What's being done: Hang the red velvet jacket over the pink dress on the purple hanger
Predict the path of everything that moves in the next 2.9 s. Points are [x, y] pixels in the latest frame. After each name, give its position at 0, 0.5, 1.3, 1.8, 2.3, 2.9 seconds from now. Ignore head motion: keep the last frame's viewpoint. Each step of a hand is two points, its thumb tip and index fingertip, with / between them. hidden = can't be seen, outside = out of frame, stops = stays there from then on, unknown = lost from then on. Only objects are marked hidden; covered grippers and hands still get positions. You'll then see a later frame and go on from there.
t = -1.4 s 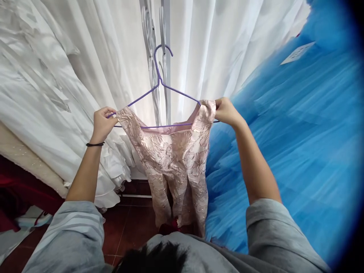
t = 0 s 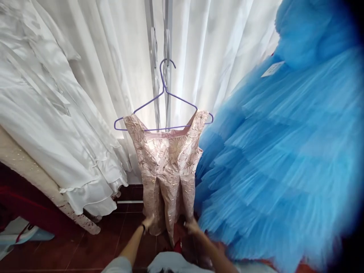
red velvet jacket: hidden hidden [174, 220] [201, 223] [167, 232] [175, 226]

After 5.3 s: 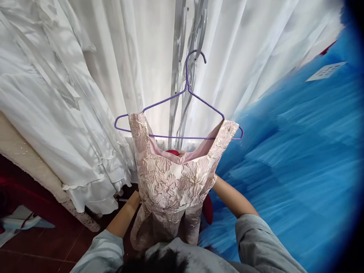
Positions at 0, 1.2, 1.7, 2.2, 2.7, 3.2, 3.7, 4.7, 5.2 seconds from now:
red velvet jacket: hidden [178, 128] [181, 124] [181, 146] [181, 149] [180, 147] [179, 150] [184, 154] [179, 148]

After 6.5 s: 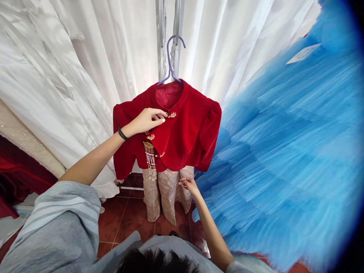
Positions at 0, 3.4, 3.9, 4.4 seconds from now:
pink brocade dress: [167, 187] [168, 160] stops
red velvet jacket: [168, 130] hidden hidden [174, 254]
left hand: [164, 120]/[168, 117] [147, 167]/[147, 162] [150, 172]/[150, 167] [127, 143]/[118, 134]

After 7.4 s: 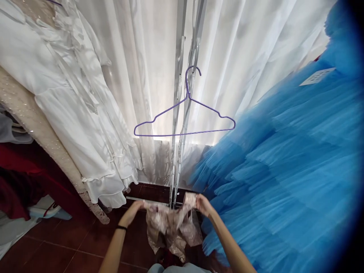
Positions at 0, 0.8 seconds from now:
pink brocade dress: [169, 226] [164, 193]
left hand: [150, 200]/[150, 205] [127, 150]/[121, 143]
right hand: [195, 199]/[195, 199] [190, 160]/[188, 152]

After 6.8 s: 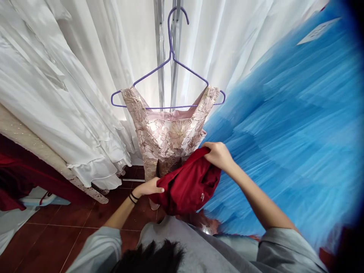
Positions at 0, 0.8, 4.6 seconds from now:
red velvet jacket: [188, 184] [173, 178] [170, 137]
left hand: [168, 188]/[164, 187] [161, 173]/[159, 176] [138, 127]/[139, 128]
right hand: [207, 152]/[203, 150] [180, 168]/[181, 165] [203, 115]/[204, 116]

